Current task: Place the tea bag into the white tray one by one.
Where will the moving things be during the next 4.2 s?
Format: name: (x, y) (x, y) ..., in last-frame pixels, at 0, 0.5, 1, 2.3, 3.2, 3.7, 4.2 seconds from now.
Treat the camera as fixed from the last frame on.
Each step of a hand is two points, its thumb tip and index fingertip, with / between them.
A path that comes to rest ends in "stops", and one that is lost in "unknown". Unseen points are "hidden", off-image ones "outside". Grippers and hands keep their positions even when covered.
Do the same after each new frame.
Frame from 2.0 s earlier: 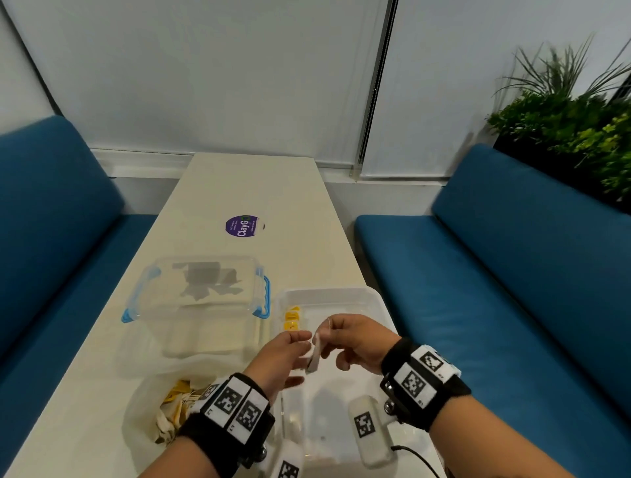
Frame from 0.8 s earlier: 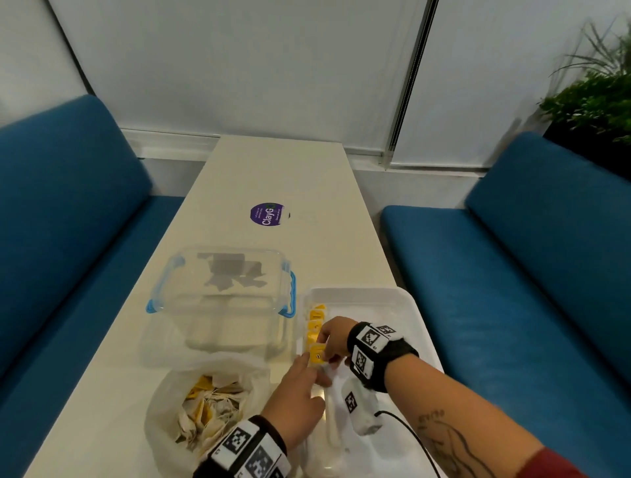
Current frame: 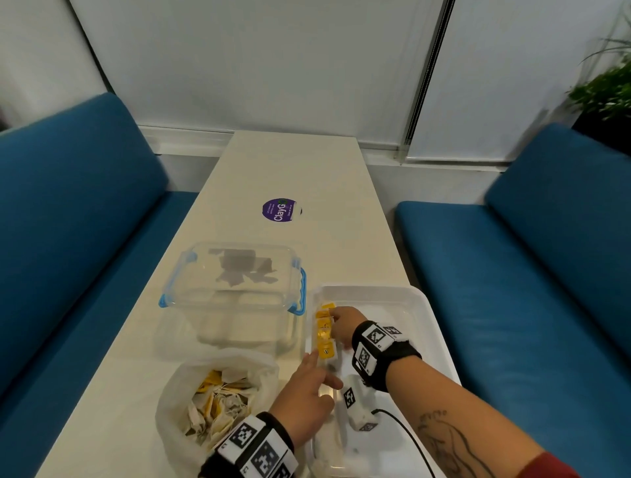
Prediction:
bunch of tea bags: hidden hidden hidden (215, 395) (296, 355) (319, 359) (316, 367)
left hand: (327, 390)/(346, 381) (278, 369)/(300, 351) (199, 393)/(212, 368) (179, 398)/(199, 364) (290, 319)/(325, 322) (306, 319)/(339, 328) (299, 329)/(338, 341)
right hand: (332, 328)/(326, 316) (338, 352)/(338, 352) (224, 397)/(223, 391) (229, 394)/(217, 374) (297, 361)/(287, 337) (319, 361)/(310, 342) (360, 309)/(362, 312)

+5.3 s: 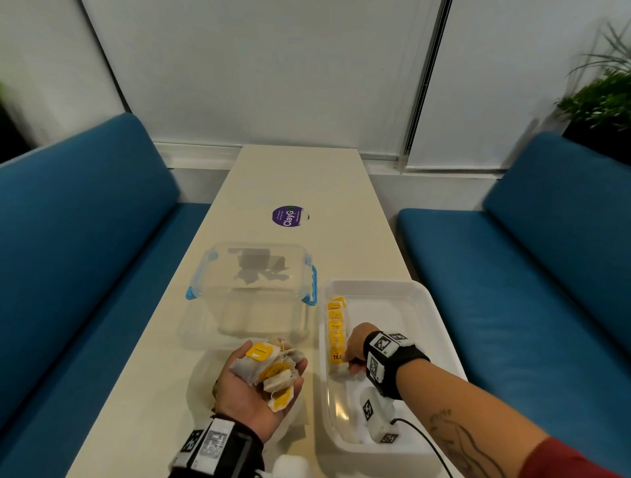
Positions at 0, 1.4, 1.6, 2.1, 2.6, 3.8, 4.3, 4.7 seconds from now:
bunch of tea bags: (269, 372) (289, 380) (287, 382) (278, 380) (273, 379) (286, 368) (310, 361) (297, 354)
tea bag with yellow tag: hidden (313, 337) (355, 316) (349, 362) (340, 377) (336, 370) stops
left hand: (258, 339)/(284, 343) (284, 342)/(307, 348) (281, 345)/(305, 353) (274, 347)/(291, 348) (270, 345)/(288, 348) (286, 335)/(298, 338) (322, 334)/(327, 336) (308, 333)/(308, 334)
right hand: (339, 356)/(349, 361) (311, 332)/(321, 333) (354, 307)/(359, 310) (353, 354)/(359, 356) (345, 371)/(347, 372) (345, 325)/(344, 325) (317, 381)/(309, 371) (341, 327)/(345, 329)

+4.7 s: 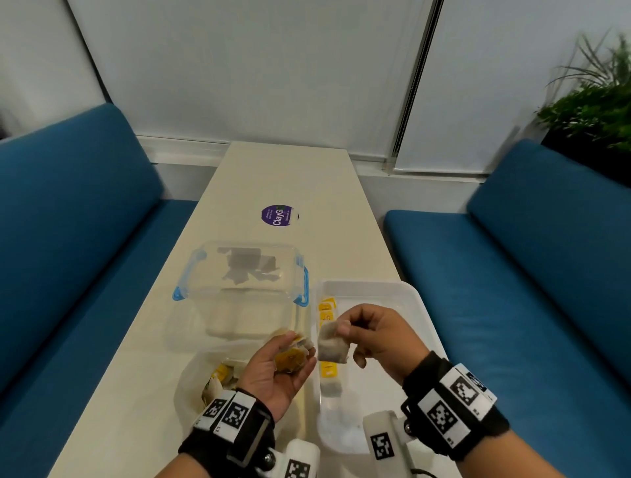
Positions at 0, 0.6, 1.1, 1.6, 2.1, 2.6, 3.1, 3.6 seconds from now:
bunch of tea bags: (291, 356) (285, 359) (274, 364) (267, 371) (291, 365) (290, 371) (292, 382) (292, 393)
tea bag with yellow tag: (332, 342) (323, 342) (341, 405) (333, 388) stops
left hand: (302, 334)/(302, 335) (297, 339)/(296, 340) (283, 340)/(285, 342) (276, 350)/(280, 349) (289, 333)/(306, 345) (287, 337)/(313, 350) (308, 364)/(306, 359) (301, 348)/(309, 351)
right hand: (336, 328)/(340, 331) (343, 342)/(318, 332) (332, 398)/(342, 383) (322, 382)/(332, 370) (309, 362)/(308, 352) (305, 370)/(312, 368) (312, 376)/(321, 368) (319, 355)/(326, 364)

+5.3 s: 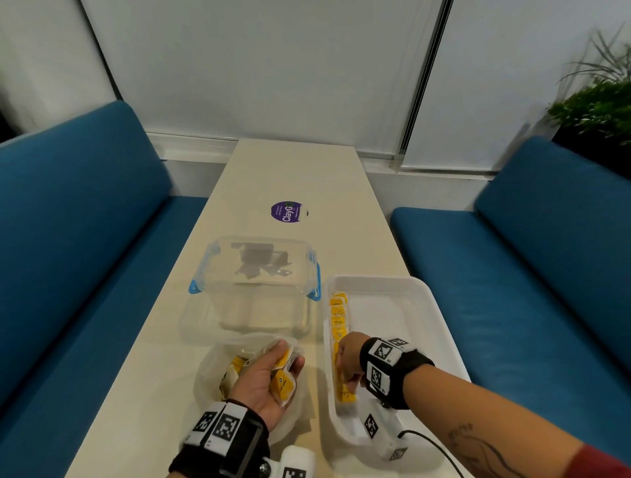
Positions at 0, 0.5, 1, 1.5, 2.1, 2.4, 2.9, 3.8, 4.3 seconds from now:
bunch of tea bags: (282, 375) (287, 377) (291, 384) (293, 367) (290, 355) (296, 356) (289, 360) (309, 347) (321, 333)
tea bag with yellow tag: hidden hidden hidden (297, 381) (366, 354) (364, 400) (348, 407) stops
left hand: (292, 343)/(289, 345) (296, 344)/(292, 349) (299, 351)/(297, 354) (298, 338)/(301, 343) (295, 331)/(293, 334) (301, 335)/(299, 337) (296, 340)/(297, 344) (312, 327)/(319, 332) (325, 319)/(329, 317)

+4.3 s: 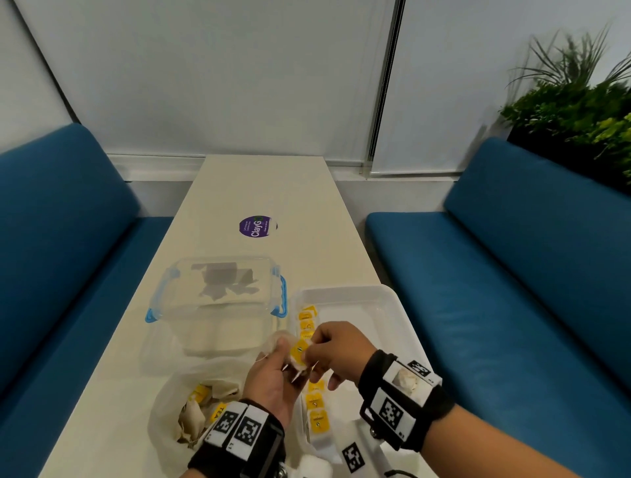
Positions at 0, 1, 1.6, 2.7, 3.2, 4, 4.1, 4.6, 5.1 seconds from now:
tea bag with yellow tag: (300, 353) (322, 311) hidden (322, 308) stops
tea bag with yellow tag: hidden hidden hidden (333, 333) (335, 314) (325, 316) stops
tea bag with yellow tag: hidden hidden hidden (289, 337) (293, 345) (293, 345) (298, 341) (335, 326) (328, 334)
left hand: (287, 337)/(292, 334) (291, 347)/(297, 346) (293, 334)/(296, 342) (296, 339)/(303, 341) (294, 345)/(303, 347) (298, 347)/(296, 342) (303, 344)/(300, 338) (309, 355)/(307, 345) (315, 378)/(309, 361)
right hand: (304, 356)/(314, 351) (324, 316)/(327, 306) (318, 321)/(307, 307) (327, 336)/(333, 330) (332, 304)/(340, 311) (323, 306)/(334, 307) (315, 314)/(328, 319) (341, 327)/(347, 332) (335, 332)/(336, 335)

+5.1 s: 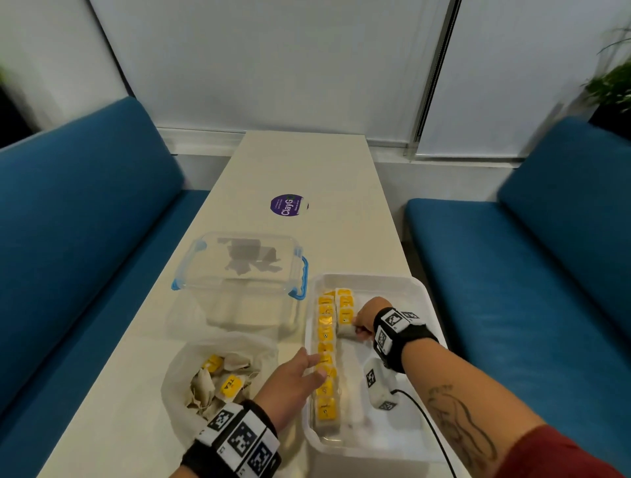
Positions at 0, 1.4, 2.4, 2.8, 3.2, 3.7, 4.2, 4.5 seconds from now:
bunch of tea bags: hidden (202, 381) (222, 329) (302, 322) (344, 334) (321, 333) (306, 348) (295, 352)
tea bag with yellow tag: hidden hidden hidden hidden hidden (341, 315) (338, 303) (359, 292)
left hand: (325, 367)/(322, 348) (170, 382)/(190, 343) (180, 305)/(189, 296) (281, 286)/(317, 279) (345, 303)/(362, 303) (324, 303)/(335, 313) (314, 316)/(321, 326) (304, 318)/(311, 328)
right hand: (354, 321)/(354, 325) (218, 397)/(220, 384) (225, 330)/(230, 309) (297, 314)/(305, 294) (337, 316)/(332, 303) (348, 299)/(341, 283) (338, 311)/(339, 307) (363, 287)/(367, 287)

